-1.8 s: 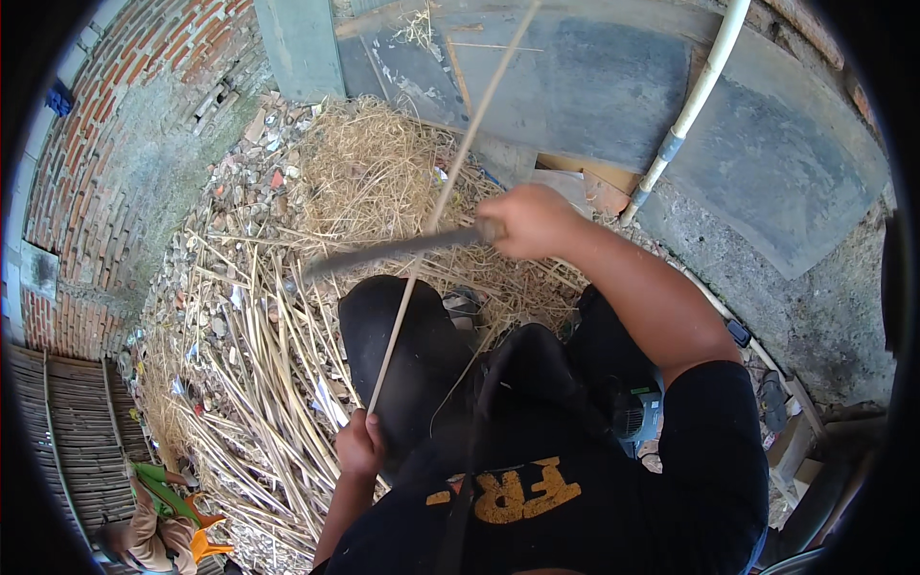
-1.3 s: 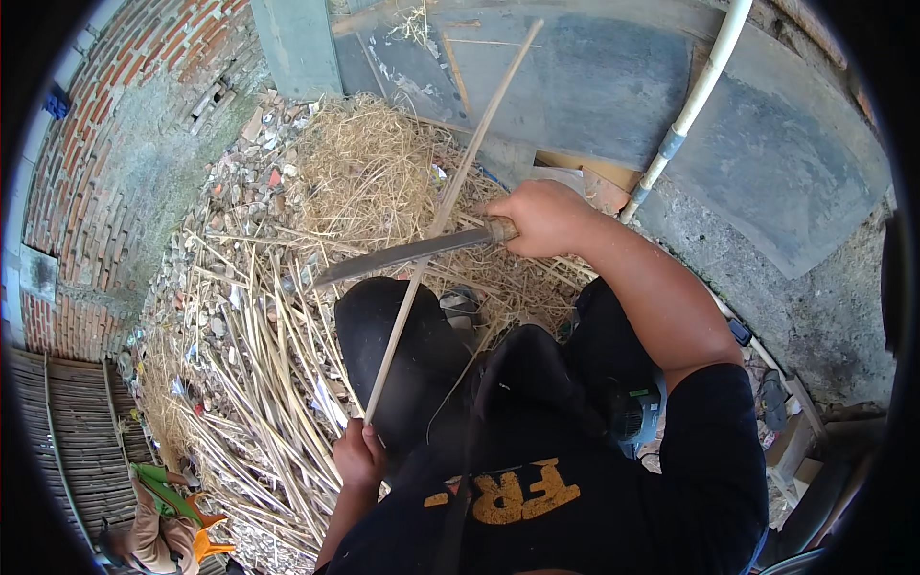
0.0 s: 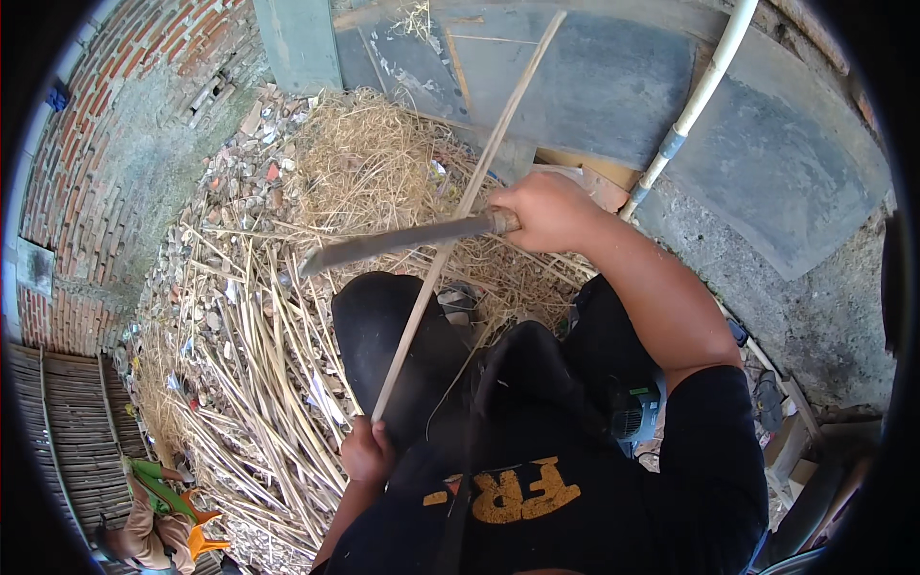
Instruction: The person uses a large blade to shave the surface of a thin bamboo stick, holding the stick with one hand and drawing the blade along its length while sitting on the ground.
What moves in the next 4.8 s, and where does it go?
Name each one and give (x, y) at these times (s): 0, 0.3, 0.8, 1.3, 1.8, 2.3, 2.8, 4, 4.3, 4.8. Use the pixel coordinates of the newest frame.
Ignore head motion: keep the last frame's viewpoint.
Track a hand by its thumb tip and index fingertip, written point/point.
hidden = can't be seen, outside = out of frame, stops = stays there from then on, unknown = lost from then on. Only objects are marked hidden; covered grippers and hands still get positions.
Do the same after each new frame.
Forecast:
thin bamboo stick: (461, 214) (462, 227) (460, 219) (459, 213) (450, 209) (443, 202) (447, 209) (457, 220) (464, 211) (456, 214)
machete with wooden handle: (417, 236) (439, 185) (428, 196) (417, 223) (414, 263) (421, 235) (426, 213) (428, 201) (415, 242) (424, 204)
right hand: (519, 229)/(508, 213) (532, 201)/(521, 185) (525, 216)/(511, 196) (518, 225)/(509, 209) (507, 239)/(496, 224) (524, 232)/(516, 221) (520, 219)/(513, 212) (519, 220)/(510, 205) (515, 223)/(502, 209) (517, 219)/(501, 197)

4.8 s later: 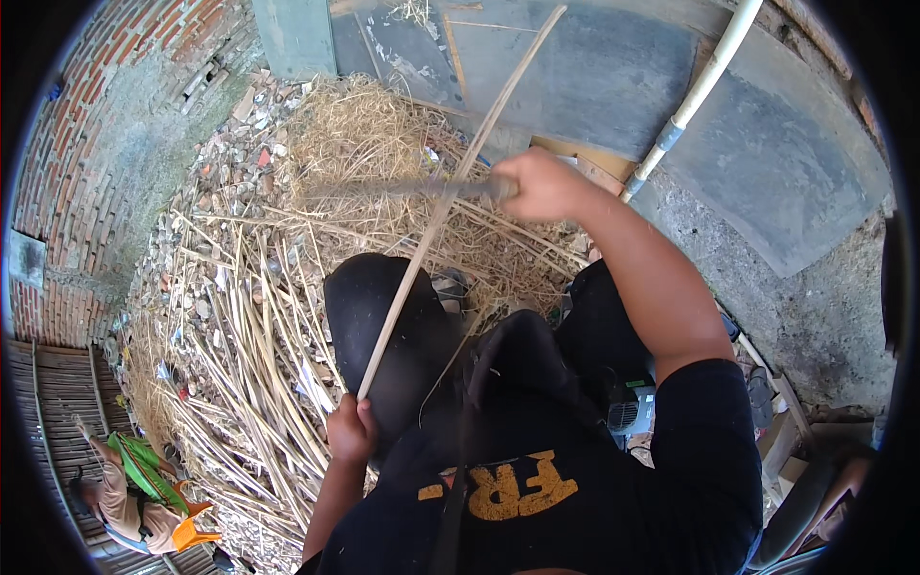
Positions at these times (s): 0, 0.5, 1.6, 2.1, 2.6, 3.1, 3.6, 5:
machete with wooden handle: (417, 187) (429, 156) (421, 183) (420, 174) (409, 209) (412, 253) (413, 226) (427, 197)
right hand: (511, 204)/(495, 181) (519, 193)/(511, 176) (521, 190)/(509, 170) (520, 192)/(514, 174) (507, 207)/(495, 192) (505, 216)/(491, 201) (511, 203)/(504, 191) (527, 206)/(513, 192)

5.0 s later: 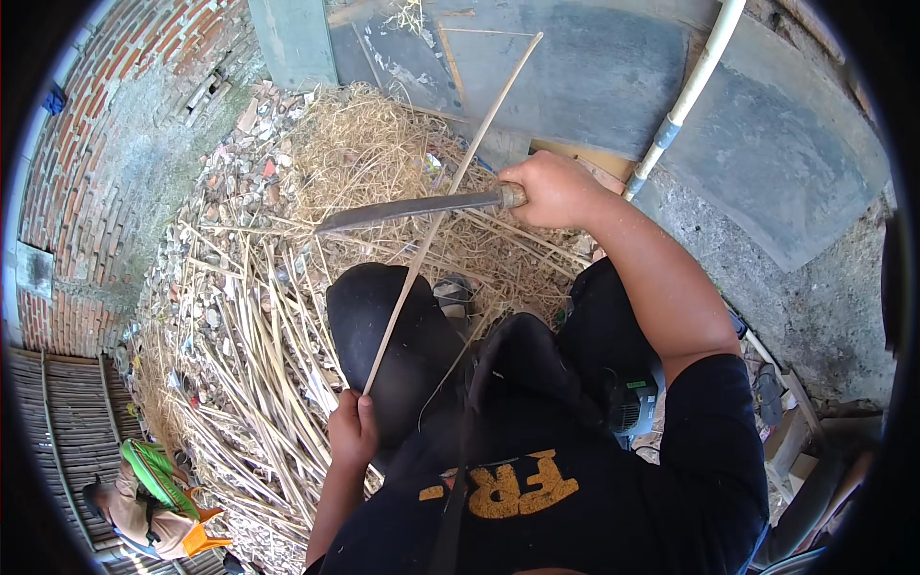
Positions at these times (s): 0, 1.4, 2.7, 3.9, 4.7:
machete with wooden handle: (425, 204) (404, 239) (407, 233) (425, 165) (436, 156)
right hand: (524, 210)/(511, 196) (501, 226)/(493, 215) (502, 215)/(497, 202) (512, 191)/(504, 170) (527, 192)/(519, 179)

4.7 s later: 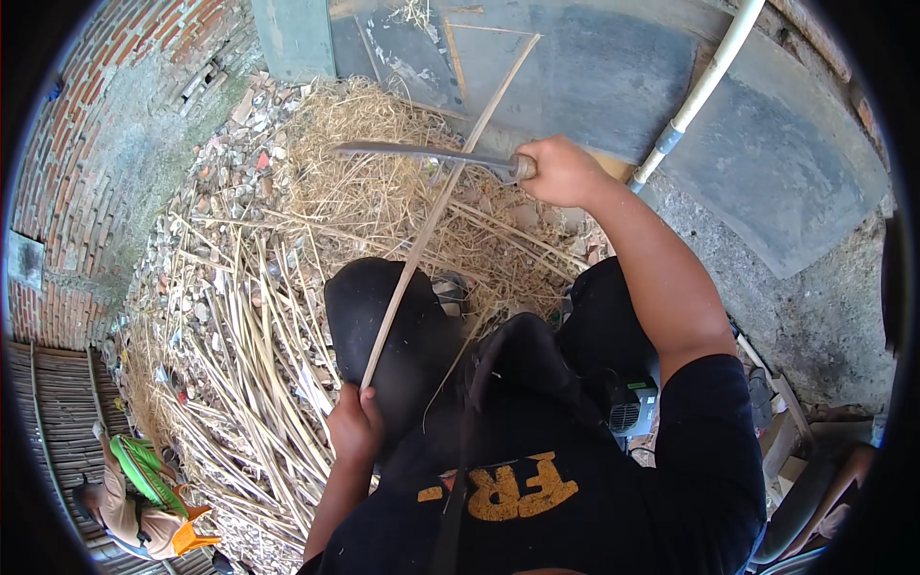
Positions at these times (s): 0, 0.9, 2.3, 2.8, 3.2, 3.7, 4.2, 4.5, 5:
machete with wooden handle: (438, 152) (442, 147) (448, 151) (436, 153) (443, 156) (446, 152) (433, 198) (450, 152) (446, 147)
left hand: (368, 389)/(361, 396) (365, 389)/(357, 397) (359, 386)/(352, 399) (360, 387)/(355, 401) (360, 387)/(353, 401) (359, 386)/(354, 401) (357, 400)/(353, 415) stops
right hand: (530, 192)/(521, 179) (527, 181)/(511, 160) (531, 179)/(521, 162) (524, 180)/(513, 162) (532, 176)/(520, 164) (540, 173)/(534, 158) (535, 197)/(521, 180) (540, 183)/(532, 165) (537, 179)/(531, 165)

